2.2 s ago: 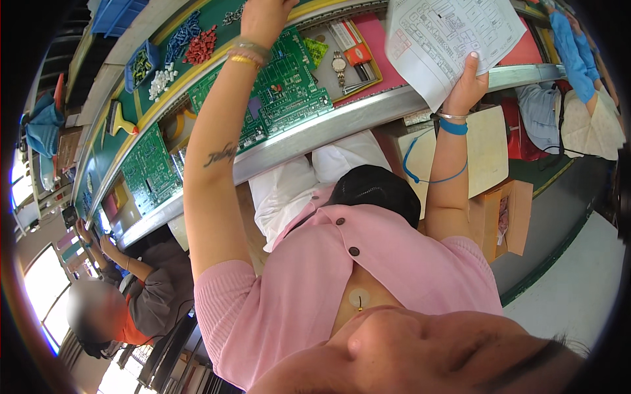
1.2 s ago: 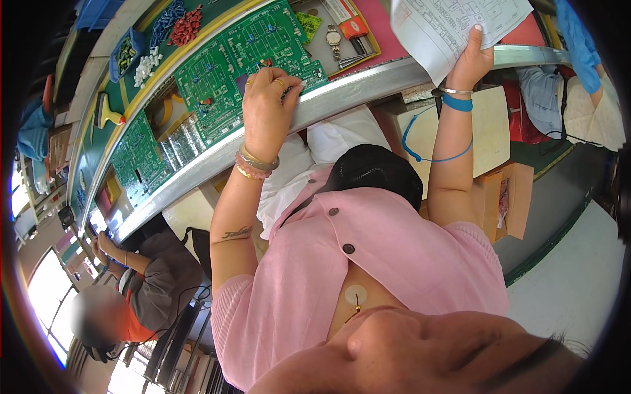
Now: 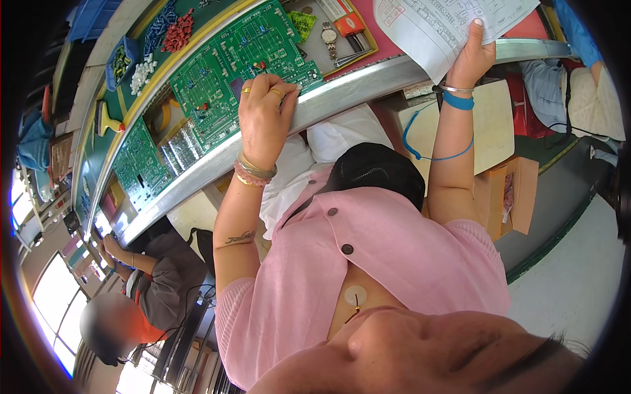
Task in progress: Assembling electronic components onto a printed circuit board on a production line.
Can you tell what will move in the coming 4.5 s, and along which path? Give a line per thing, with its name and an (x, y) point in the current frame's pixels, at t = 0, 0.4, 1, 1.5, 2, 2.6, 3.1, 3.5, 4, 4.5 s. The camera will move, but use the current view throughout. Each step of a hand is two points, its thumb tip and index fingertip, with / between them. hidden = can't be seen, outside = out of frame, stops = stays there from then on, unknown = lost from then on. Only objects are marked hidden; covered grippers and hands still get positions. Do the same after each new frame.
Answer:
white printed diagram sheets: (446, 24) (442, 19) (437, 12) (450, 14) (444, 25) (441, 31) (451, 12) (449, 1) outside outside
left hand: (295, 94)/(295, 87) (294, 98)/(293, 90) outside outside (299, 77)/(300, 70) (309, 87)/(309, 79) (178, 140)/(176, 139) (194, 135)/(192, 137) (247, 138)/(260, 114) (213, 117)/(211, 110)

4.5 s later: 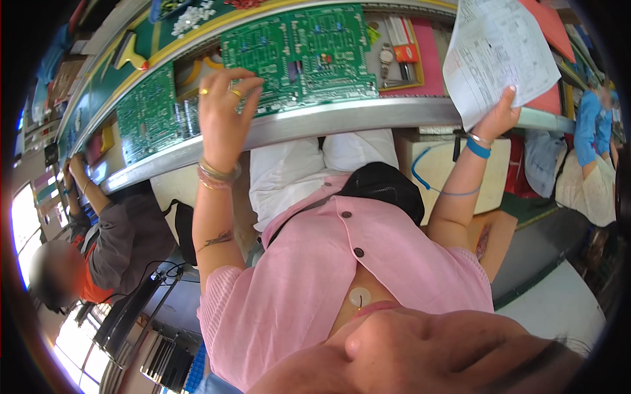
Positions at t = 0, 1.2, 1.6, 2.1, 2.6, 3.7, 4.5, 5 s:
white printed diagram sheets: (496, 57) (498, 57) (457, 58) (456, 60) (484, 75) (487, 77) (472, 78) (455, 58)
left hand: (257, 90)/(259, 82) (218, 82)/(216, 73) (230, 101)/(235, 91) (252, 106)/(256, 97) (279, 103)/(280, 94) (325, 97)/(326, 90) (328, 101)/(333, 82) (386, 134)/(422, 102)
right hand: (513, 90)/(513, 80) (514, 88)/(513, 79) (499, 81)/(497, 77) (500, 83)/(497, 76) (509, 84)/(506, 79) (509, 83)/(508, 76) (505, 83)/(504, 79) (497, 80)/(494, 73)

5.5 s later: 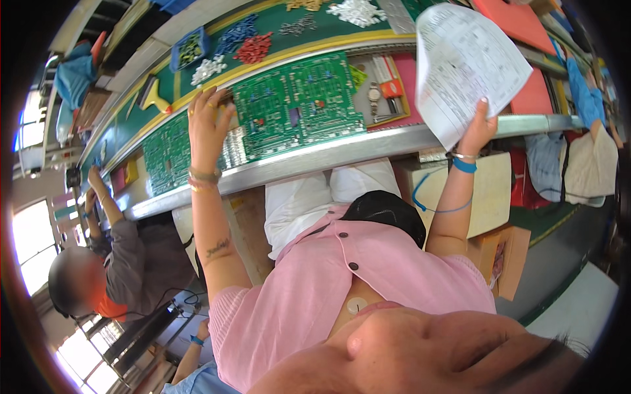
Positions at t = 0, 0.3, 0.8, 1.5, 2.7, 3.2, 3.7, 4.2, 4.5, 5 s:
white printed diagram sheets: (468, 71) (466, 67) (470, 73) (469, 79) (467, 85) (467, 91) (466, 100) (455, 103) (429, 90) (423, 85)
small green capacitor: hidden hidden hidden hidden (293, 136) (291, 131) (306, 130) hidden hidden hidden
left hand: (233, 108)/(225, 90) (213, 64)/(213, 61) (206, 48)/(203, 42) (202, 48)/(200, 43) (287, 138)/(294, 125) (290, 137)/(291, 131) (304, 133)/(305, 126) (304, 132)/(304, 126) (298, 132)/(299, 126) (297, 133)/(298, 126)

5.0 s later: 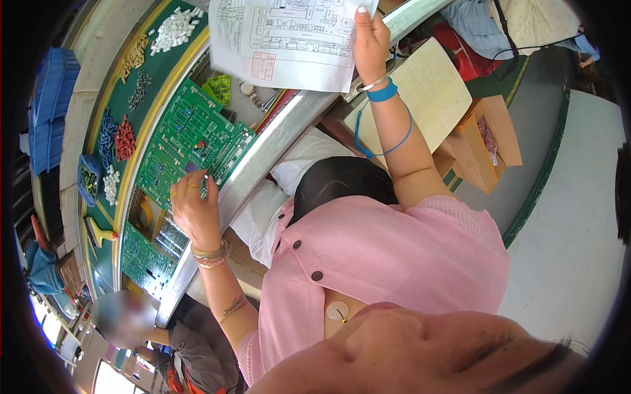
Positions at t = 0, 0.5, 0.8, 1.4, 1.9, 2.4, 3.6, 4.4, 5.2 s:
white printed diagram sheets: (291, 39) (328, 46) (326, 49) (329, 57) (327, 59) (332, 48) (310, 38) (325, 28) (336, 27)
small green capacitor: hidden hidden hidden hidden hidden hidden (218, 176) (234, 168) (243, 178)
left hand: (209, 179)/(205, 173) (213, 176)/(209, 170) (212, 175)/(208, 168) (212, 175)/(208, 170) (206, 172)/(202, 163) (186, 201)/(182, 186) (216, 185)/(211, 164) (225, 184)/(220, 160) (241, 195)/(228, 176)
right hand: (363, 14)/(352, 13) (379, 9)/(367, 3) (384, 12)/(370, 7) (389, 6)/(364, 2) (379, 7)/(363, 0) (377, 9)/(362, 3) (371, 10)/(357, 10) (377, 6)/(361, 14) (378, 6)/(362, 15)

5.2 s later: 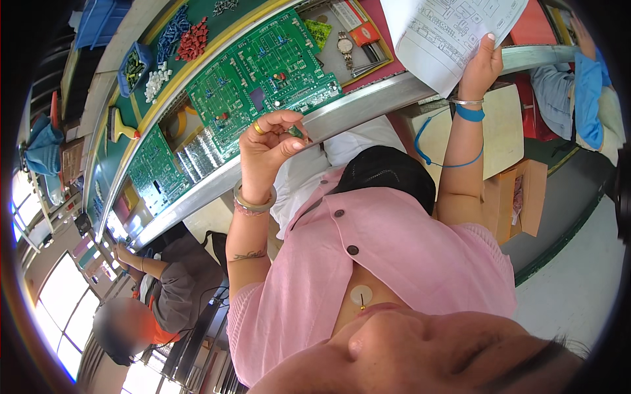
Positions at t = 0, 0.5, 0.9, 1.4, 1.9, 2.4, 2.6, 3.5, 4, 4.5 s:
white printed diagram sheets: (449, 34) (446, 35) (441, 44) (430, 53) (429, 57) (451, 34) (445, 13) (457, 3) (456, 10) (462, 6)
small green capacitor: (296, 131) (296, 138) (277, 113) (280, 108) (279, 108) hidden hidden (282, 104) stops
left hand: (305, 145)/(298, 121) (303, 153)/(297, 127) (273, 122)/(272, 113) (277, 113)/(278, 103) (278, 113)/(278, 103) (255, 111)/(252, 101) (158, 106)/(154, 104) (145, 72)/(143, 65) (135, 83)/(136, 72) (216, 151)/(219, 139)
right hand: (494, 37)/(474, 37) (495, 39)/(477, 33) (495, 39)/(483, 28) (494, 39)/(480, 25) (493, 39)/(479, 25) (491, 38)/(477, 35) (497, 41)/(480, 34) (500, 40)/(486, 34) (500, 39)/(487, 31) (503, 39)/(491, 31)

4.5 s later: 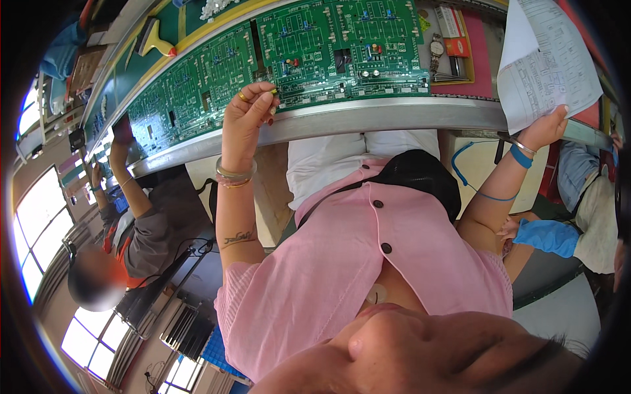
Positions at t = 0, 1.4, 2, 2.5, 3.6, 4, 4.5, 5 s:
green circuit board panel: (342, 51) (342, 51) (342, 51) (342, 51) (342, 51) (356, 47) (444, 45) (536, 62)
small green capacitor: (273, 92) (297, 85) (296, 86) (296, 86) (296, 86) (296, 86) hidden hidden
small green capacitor: hidden hidden (269, 97) (282, 91) (287, 89) (287, 89) hidden hidden
left hand: (268, 94)/(274, 83) (280, 89)/(278, 84) (260, 102)/(260, 91) (275, 97)/(274, 87) (269, 87)/(265, 79) (285, 72)/(272, 86) (342, 61)/(331, 52) (202, 94)/(182, 91)
right hand: (566, 109)/(557, 96) (569, 111)/(560, 99) (577, 128)/(562, 95) (575, 123)/(562, 94) (568, 116)/(555, 91) (310, 162)/(296, 146) (378, 119)/(384, 92) (479, 77)/(481, 64)

